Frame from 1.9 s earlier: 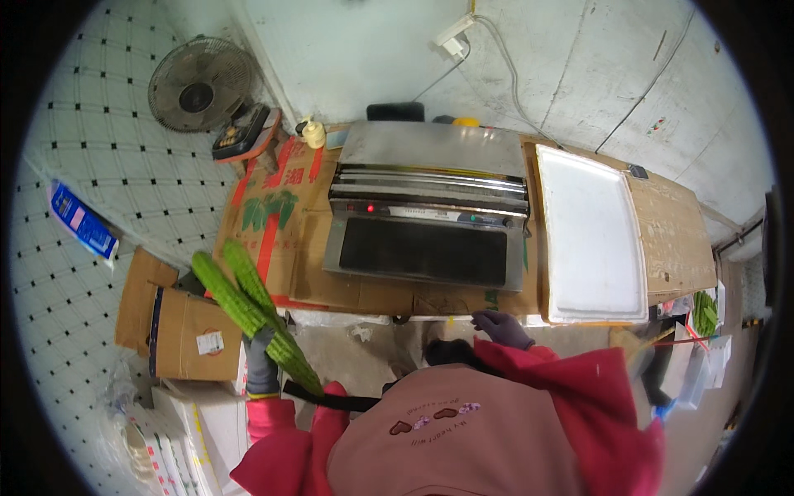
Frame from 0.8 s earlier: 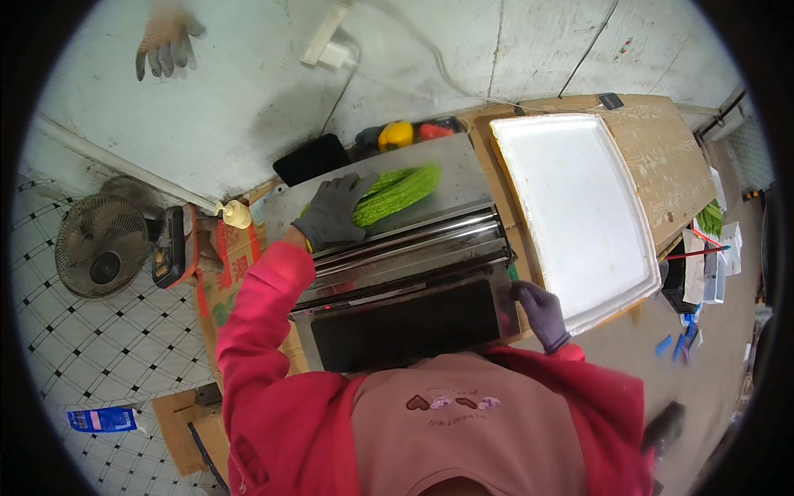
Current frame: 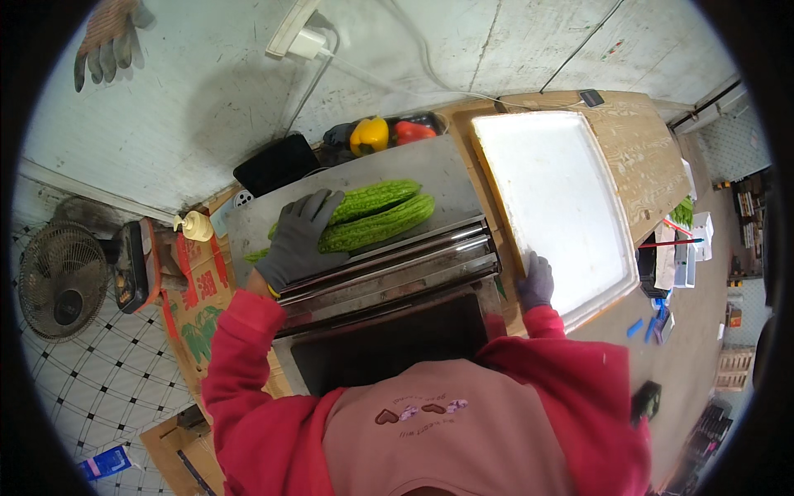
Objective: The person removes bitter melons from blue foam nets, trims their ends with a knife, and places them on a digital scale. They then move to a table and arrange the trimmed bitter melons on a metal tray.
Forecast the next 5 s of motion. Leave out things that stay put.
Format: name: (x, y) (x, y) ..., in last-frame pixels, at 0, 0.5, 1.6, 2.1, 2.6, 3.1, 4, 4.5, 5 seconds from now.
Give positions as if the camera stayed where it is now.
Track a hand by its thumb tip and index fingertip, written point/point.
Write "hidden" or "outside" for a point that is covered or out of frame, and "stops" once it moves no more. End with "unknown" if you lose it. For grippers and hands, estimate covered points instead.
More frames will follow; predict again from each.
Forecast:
bumpy green bitter melon: (351, 205) (349, 205) (347, 206) (341, 206) (341, 204) (335, 203) (438, 293) (405, 354) (401, 362)
white foam box lid: (555, 213) (538, 190) (541, 182) stops
left hand: (341, 257)/(338, 193) (342, 257)/(338, 193) (343, 243)/(321, 181) (249, 238)/(241, 215) (291, 239)/(277, 214) (295, 237)/(265, 199) (397, 299)/(396, 265) (386, 361)/(383, 343) (373, 367)/(354, 346)
right hand: (518, 273)/(532, 253) (513, 249)/(521, 228) (506, 211)/(512, 188) (415, 191)/(412, 163) (397, 197)/(395, 168) (387, 201)/(383, 170) (522, 312)/(536, 265) (453, 368)/(456, 314) (484, 361)/(481, 317)

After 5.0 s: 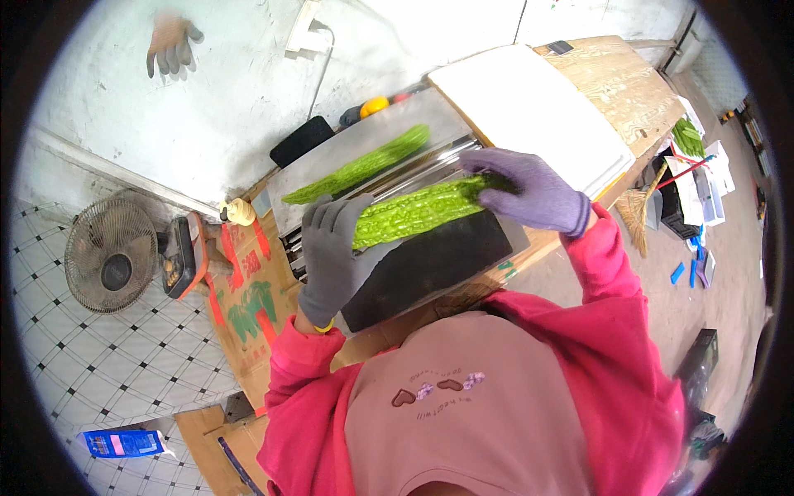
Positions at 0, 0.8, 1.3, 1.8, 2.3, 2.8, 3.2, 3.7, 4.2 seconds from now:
bumpy green bitter melon: (412, 212) (428, 198) (447, 200) (459, 195) (467, 190) (485, 199) stops
left hand: (394, 237)/(370, 199) (397, 231)/(371, 191) (428, 223)/(411, 183) (444, 220)/(424, 180) (439, 219)/(419, 178) (441, 237)/(418, 197) (440, 232)/(419, 193) (435, 231)/(419, 190) (450, 235)/(433, 215)
right hand: (482, 197)/(465, 157) (510, 193)/(507, 133) (465, 216)/(460, 188) (475, 198)/(476, 188) (594, 189)/(606, 185) (578, 186)/(576, 157) (554, 193)/(552, 151) (553, 191)/(552, 153) (546, 188)/(547, 151)

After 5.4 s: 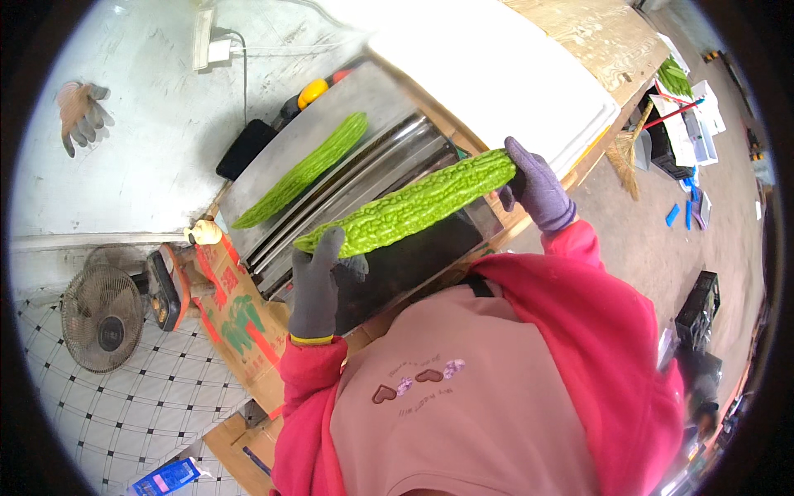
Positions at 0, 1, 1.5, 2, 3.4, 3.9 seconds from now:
bumpy green bitter melon: (412, 207) (291, 150) (298, 159) (305, 160) stops
left hand: (338, 233)/(351, 232) (237, 176)/(246, 177) (253, 179)/(258, 187) (293, 190)/(271, 166) (312, 207)/(285, 159) (314, 206)/(286, 158)
right hand: (507, 142)/(485, 165) (339, 97)/(342, 95) (334, 117)/(335, 116) (341, 129)/(335, 116) (352, 93)/(344, 110) (343, 114)/(339, 116)

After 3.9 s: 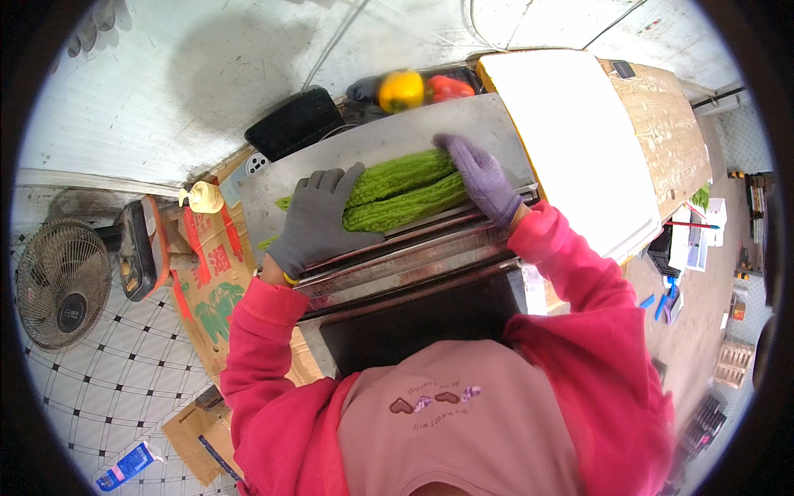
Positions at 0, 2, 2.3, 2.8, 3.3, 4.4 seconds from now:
long bitter melon with tapered tip: (385, 213) (371, 195) stops
left hand: (374, 237)/(357, 164) (302, 290)/(301, 282) (362, 227)/(349, 223) (366, 210)/(363, 210) (366, 231)/(354, 230) (303, 406)/(292, 403)
right hand: (452, 145)/(437, 139) (529, 231)/(520, 222) (515, 265)/(504, 253) (541, 272)/(529, 263) (530, 264)/(517, 254) (526, 236)/(513, 224)

